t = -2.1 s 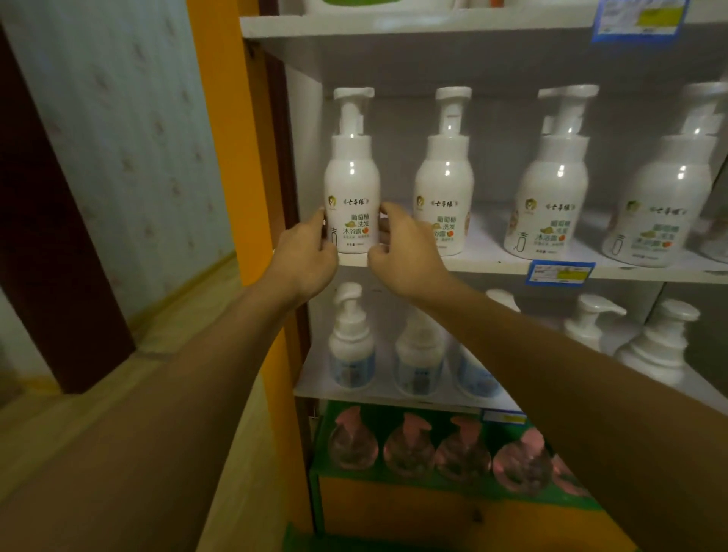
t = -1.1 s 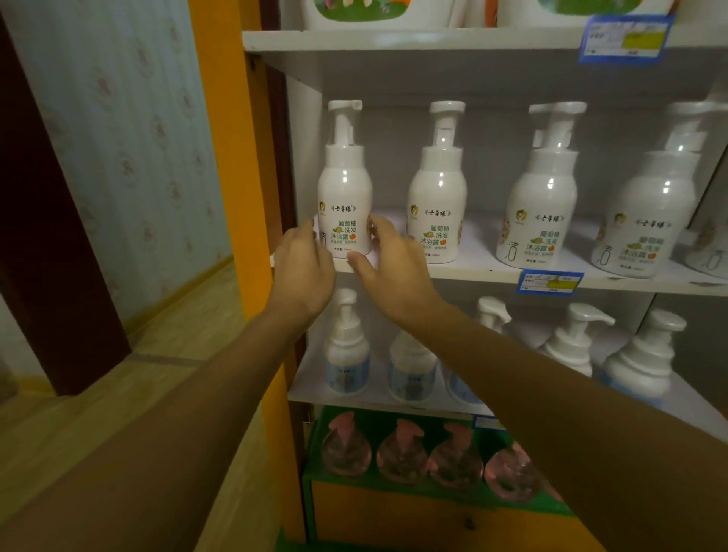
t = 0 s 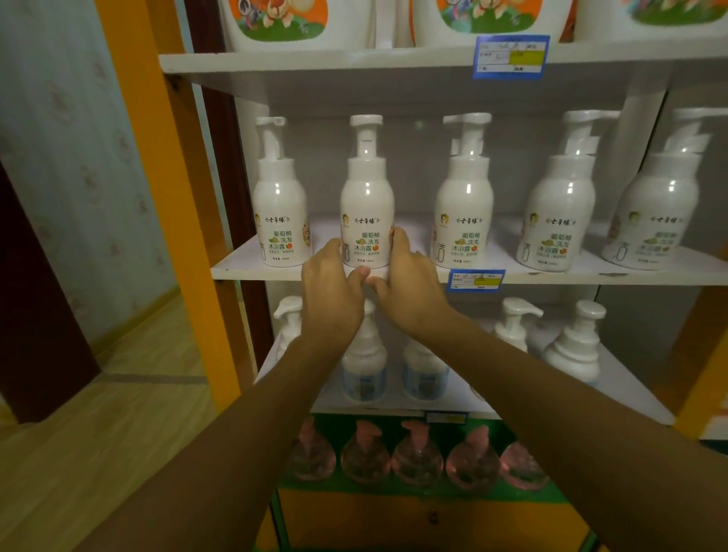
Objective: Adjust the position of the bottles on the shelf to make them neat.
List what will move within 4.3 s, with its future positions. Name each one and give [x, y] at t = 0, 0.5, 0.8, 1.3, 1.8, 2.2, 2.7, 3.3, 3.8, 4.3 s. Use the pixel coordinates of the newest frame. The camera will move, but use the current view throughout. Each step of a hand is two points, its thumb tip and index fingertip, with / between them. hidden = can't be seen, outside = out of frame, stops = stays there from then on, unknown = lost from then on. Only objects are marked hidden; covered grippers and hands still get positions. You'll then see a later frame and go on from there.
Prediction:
tall white pump bottle with green text: [659, 207] [659, 207] [659, 207] [659, 207] [659, 207] [659, 207] [659, 207] [677, 206] [712, 226] hidden
left hand: [363, 261]/[348, 246] [477, 260]/[448, 237] [470, 264]/[445, 237] [527, 256]/[518, 229] [551, 285]/[530, 253] [552, 286]/[531, 250] [678, 267]/[666, 236] [673, 289]/[662, 253] [580, 388]/[596, 375] [327, 402]/[319, 390]
right hand: [366, 275]/[383, 238] [469, 265]/[498, 229] [454, 277]/[472, 243] [565, 259]/[596, 229] [560, 256]/[567, 244] [566, 256]/[565, 252] [648, 266]/[691, 228] [639, 281]/[666, 236] [597, 394]/[612, 358] [372, 435]/[371, 393]

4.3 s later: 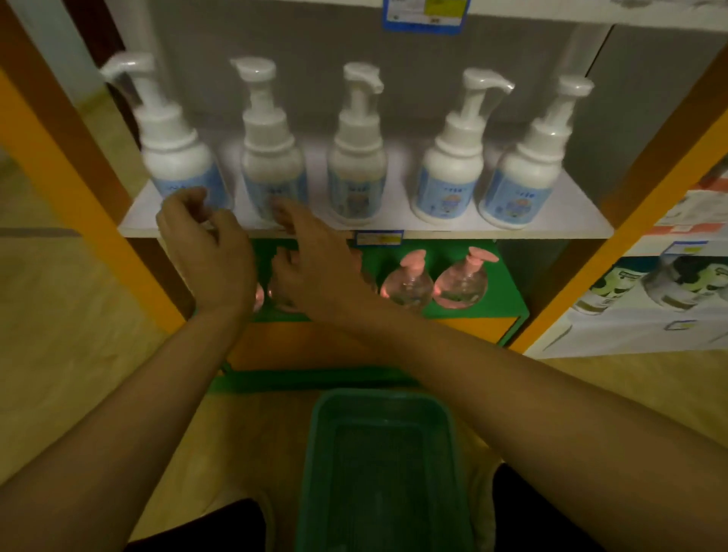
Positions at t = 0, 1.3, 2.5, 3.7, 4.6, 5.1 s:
white pump bottle with blue label: [357, 157] [357, 157] [357, 157] [370, 162] [373, 161] [379, 163]
left hand: [216, 213]/[206, 201] [203, 242]/[206, 215] [269, 237]/[263, 200] [350, 232]/[359, 196] [368, 212]/[370, 192] [409, 215]/[410, 180]
right hand: [280, 252]/[279, 204] [273, 237]/[272, 209] [329, 233]/[332, 196] [392, 232]/[392, 190] [385, 219]/[391, 189] [449, 225]/[463, 195]

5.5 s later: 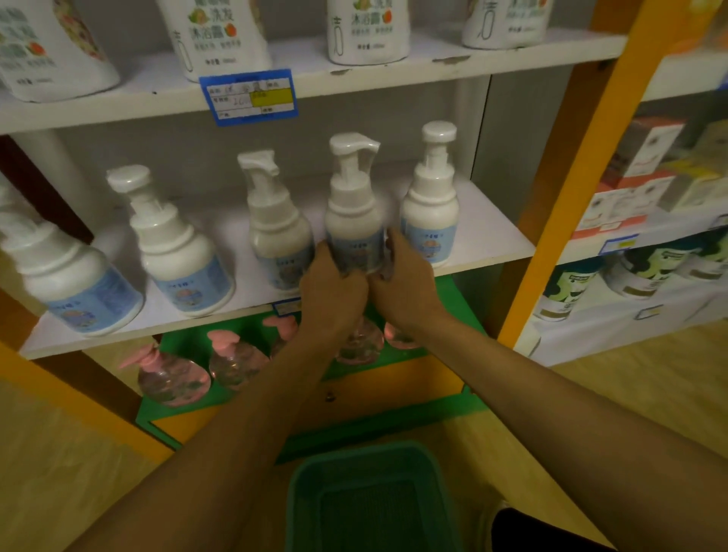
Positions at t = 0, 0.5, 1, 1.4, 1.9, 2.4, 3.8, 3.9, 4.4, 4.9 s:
white pump bottle with blue label: [354, 216] [383, 215] stops
white pump bottle with blue label: [430, 205] [430, 205] [430, 205] [430, 205] [461, 202] [475, 199] stops
clear pink pump bottle: [400, 335] [400, 335] [400, 335] hidden hidden hidden [436, 318] [444, 317] [460, 314] [458, 314]
left hand: [355, 267]/[347, 247] [382, 268]/[378, 245] [373, 273]/[367, 245] [454, 260]/[442, 219] [466, 262]/[465, 234] [478, 261]/[480, 231] [433, 326]/[437, 326] [441, 324]/[442, 325] [461, 332]/[459, 308] [362, 367]/[353, 351]
right hand: [365, 273]/[376, 240] [392, 272]/[402, 231] [404, 277]/[407, 233] [456, 253]/[485, 217] [463, 248]/[483, 222] [474, 248]/[499, 219] [434, 342]/[447, 309] [443, 338]/[452, 307] [461, 336]/[474, 306] [409, 357]/[411, 322]

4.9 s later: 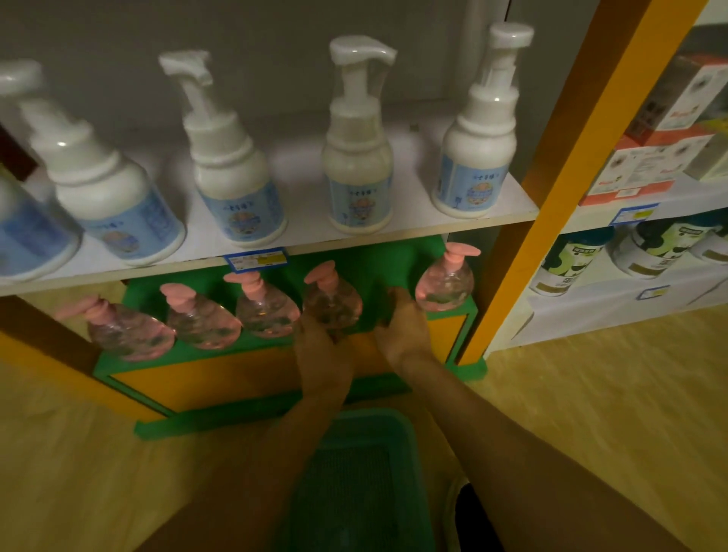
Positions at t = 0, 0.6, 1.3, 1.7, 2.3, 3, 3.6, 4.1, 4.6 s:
clear pink pump bottle: [266, 308] [266, 308] [266, 308] [264, 309] [290, 305] stops
clear pink pump bottle: [331, 299] [356, 297] [364, 291] stops
left hand: [332, 334]/[324, 316] [346, 314]/[352, 300] [329, 337]/[331, 314] [249, 330]/[245, 312] [271, 346]/[269, 305] [195, 358]/[192, 339] [184, 356]/[177, 322] [116, 360]/[94, 339] [113, 361]/[94, 332]
right hand: [384, 325]/[390, 288] [365, 323]/[372, 291] [374, 324]/[386, 300] [288, 340]/[290, 306] [304, 336]/[306, 297] [250, 346]/[254, 314] [223, 350]/[219, 323] [143, 376]/[144, 327] [139, 370]/[136, 321]

